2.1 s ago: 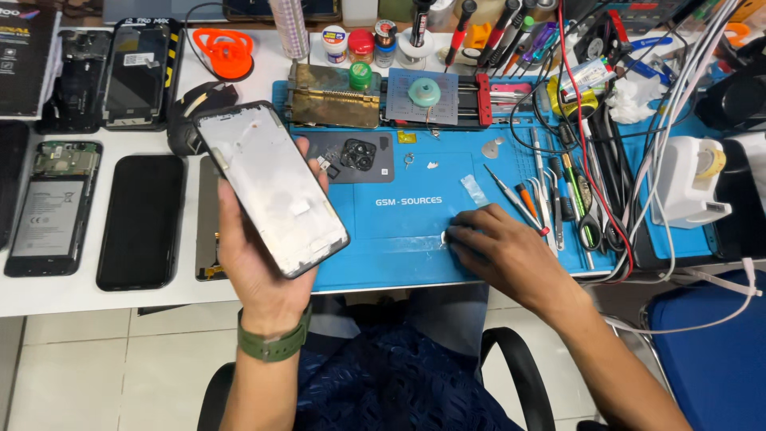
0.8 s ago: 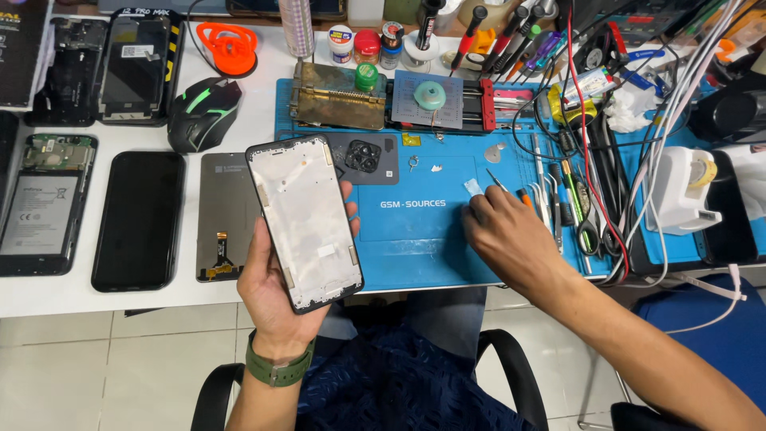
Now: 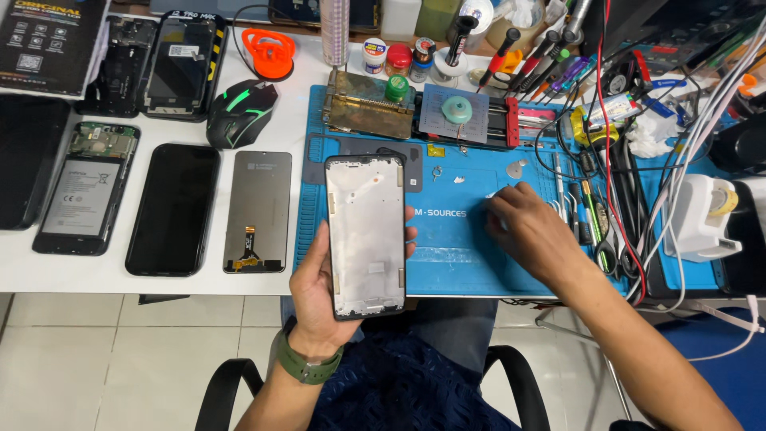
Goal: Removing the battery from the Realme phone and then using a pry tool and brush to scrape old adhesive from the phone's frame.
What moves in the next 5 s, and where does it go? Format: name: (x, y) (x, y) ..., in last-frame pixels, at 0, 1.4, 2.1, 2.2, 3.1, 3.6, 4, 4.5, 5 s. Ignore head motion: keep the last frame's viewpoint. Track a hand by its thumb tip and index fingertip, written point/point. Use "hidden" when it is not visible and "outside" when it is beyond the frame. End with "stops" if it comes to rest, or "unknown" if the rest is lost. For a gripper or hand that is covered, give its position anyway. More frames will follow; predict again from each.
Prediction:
Realme phone body with silver plate and battery: (366, 236) (146, 407) (242, 298) (279, 282) (297, 308) (262, 233) (275, 256) (309, 266) (388, 303)
thin clear plastic pry strip: (500, 216) (500, 216) (500, 216) (500, 216) (500, 216) (500, 216) (487, 206) hidden hidden
left hand: (324, 229)/(387, 201) outside/(64, 429) (151, 381)/(161, 307) (192, 352)/(202, 281) (258, 344)/(324, 257) (170, 245)/(275, 188) (206, 268)/(282, 211) (247, 264)/(325, 218) (350, 256)/(435, 282)

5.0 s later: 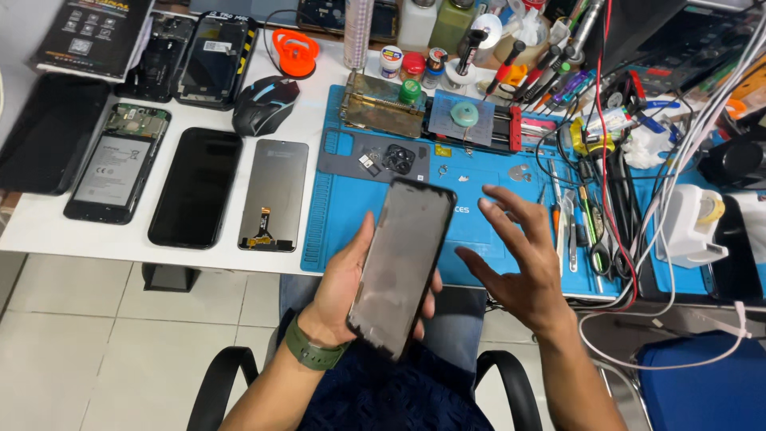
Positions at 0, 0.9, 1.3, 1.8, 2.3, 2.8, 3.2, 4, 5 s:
Realme phone body with silver plate and battery: (401, 267) (402, 218) (440, 244) (438, 252) (394, 201) (421, 231) (407, 226) (407, 228) (438, 237)
silver screwdriver with red cap: hidden hidden (494, 177) (493, 160) stops
left hand: (369, 223)/(444, 250) (320, 202)/(411, 189) (411, 310)/(439, 242) (411, 291)/(437, 239) (429, 168)/(392, 148) (460, 218)/(395, 162) (453, 204)/(390, 172) (448, 204)/(373, 163) (474, 252)/(408, 168)
right hand: (463, 255)/(484, 215) (471, 222)/(471, 217) (510, 218)/(504, 201) (478, 239)/(481, 215) (403, 277)/(404, 246) (420, 309)/(410, 286) (428, 311)/(418, 273) (430, 315)/(418, 277) (433, 324)/(424, 307)

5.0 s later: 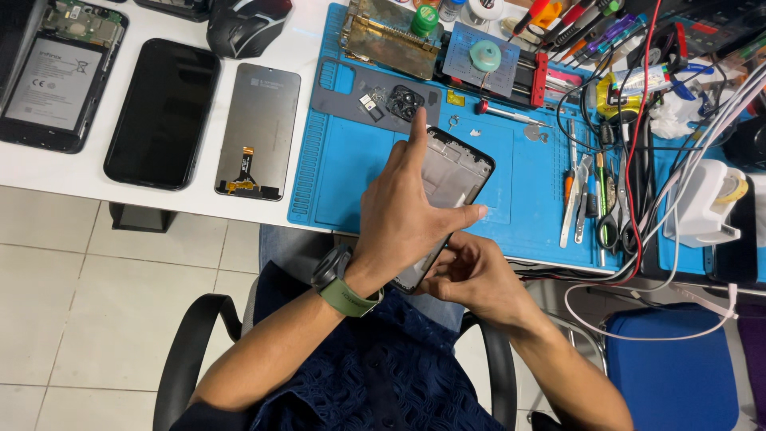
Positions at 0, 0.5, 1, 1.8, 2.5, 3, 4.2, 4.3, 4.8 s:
Realme phone body with silver plate and battery: (445, 198) (444, 194) (443, 197) (423, 230) (404, 250) (392, 282) (402, 280) (405, 270) (402, 272)
left hand: (484, 218)/(420, 114) (481, 212)/(415, 113) (478, 216)/(415, 117) (458, 248)/(406, 156) (436, 279)/(396, 179) (407, 321)/(419, 214) (413, 325)/(434, 216) (421, 309)/(424, 196) (423, 307)/(414, 191)
right hand: (429, 290)/(422, 273) (425, 286)/(416, 268) (433, 290)/(421, 265) (457, 243)/(462, 230) (445, 264)/(433, 236) (437, 309)/(419, 281) (444, 310)/(423, 281) (444, 297)/(427, 263) (439, 295)/(430, 262)

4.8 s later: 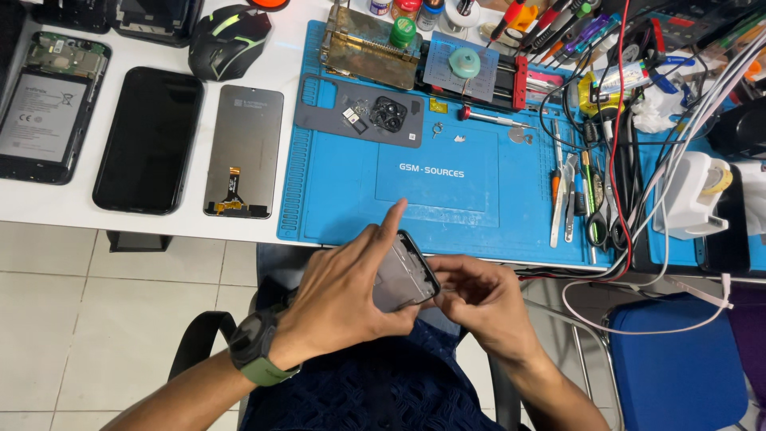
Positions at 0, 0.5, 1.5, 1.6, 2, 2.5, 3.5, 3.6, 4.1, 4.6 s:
Realme phone body with silver plate and battery: (395, 281) (399, 326) (351, 151) (355, 152) (354, 147) (421, 157) (422, 214) (421, 215) (420, 216) (414, 217)
thin clear plastic pry strip: (444, 302) (442, 319) hidden hidden hidden hidden hidden hidden hidden hidden
left hand: (418, 315)/(402, 201) (403, 362)/(442, 256) (398, 136)/(344, 114) (400, 140)/(343, 117) (409, 138)/(317, 107) (437, 208)/(399, 95) (432, 257)/(402, 157) (432, 257)/(401, 158) (429, 259)/(398, 158) (428, 256)/(392, 162)
right hand: (434, 302)/(424, 269) (436, 335)/(420, 300) (382, 243)/(396, 203) (386, 241)/(399, 202) (397, 236)/(402, 206) (401, 263)/(398, 250) (421, 280)/(415, 259) (420, 279)/(414, 256) (414, 281)/(411, 248) (416, 280)/(415, 234)

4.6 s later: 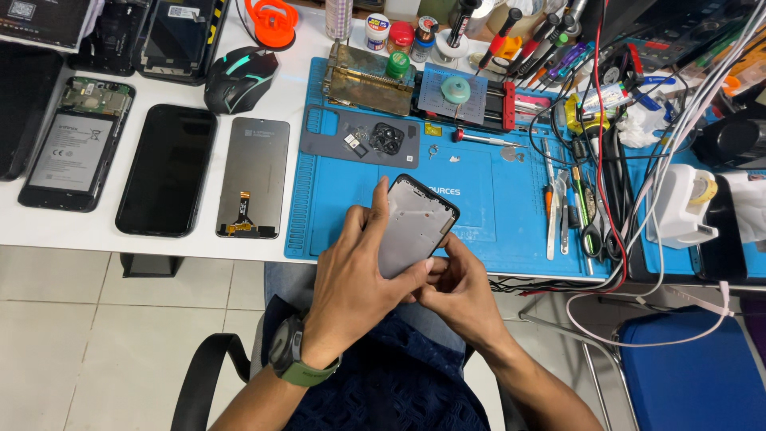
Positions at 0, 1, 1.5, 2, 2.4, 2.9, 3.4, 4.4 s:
Realme phone body with silver plate and battery: (409, 233) (403, 252) (404, 259) (406, 262) (409, 263) (412, 253) (405, 236) (386, 234)
left hand: (424, 269)/(387, 183) (413, 311)/(386, 196) (409, 317)/(389, 203) (407, 319)/(392, 211) (408, 321)/(394, 214) (416, 312)/(397, 199) (416, 289)/(385, 174) (394, 256)/(411, 194)
right hand: (415, 295)/(412, 250) (412, 295)/(440, 217) (434, 275)/(445, 228) (445, 263)/(448, 238) (450, 264)/(450, 241) (459, 246)/(456, 233) (456, 223)/(447, 198) (418, 279)/(421, 273)

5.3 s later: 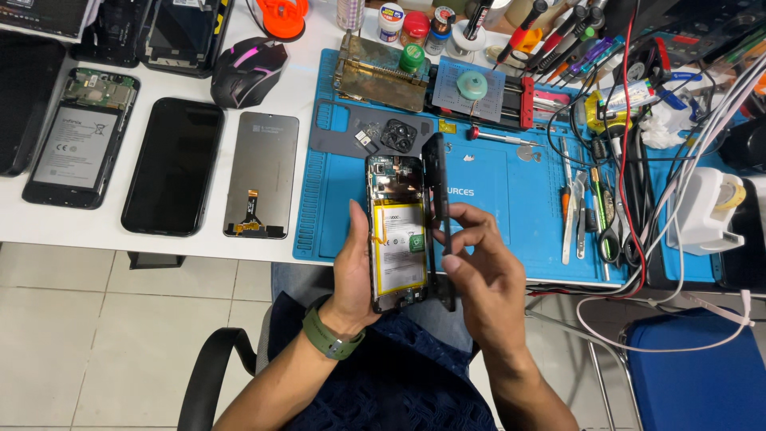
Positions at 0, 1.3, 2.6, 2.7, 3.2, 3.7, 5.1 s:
Realme phone body with silver plate and battery: (399, 233) (320, 256) (383, 239) (385, 231) (391, 233) (386, 227) (345, 239)
black phone back housing: (439, 221) (355, 132) (372, 134) stops
left hand: (357, 212)/(416, 192) (255, 239)/(342, 195) (354, 227)/(396, 202) (361, 231)/(408, 200) (377, 267)/(408, 197) (383, 274)/(412, 199) (303, 243)/(340, 184)
right hand: (448, 263)/(452, 262) (397, 172)/(363, 122) (399, 225)/(401, 207) (397, 237)/(408, 215) (402, 253)/(423, 226) (398, 249)/(417, 223) (396, 236)/(393, 219)

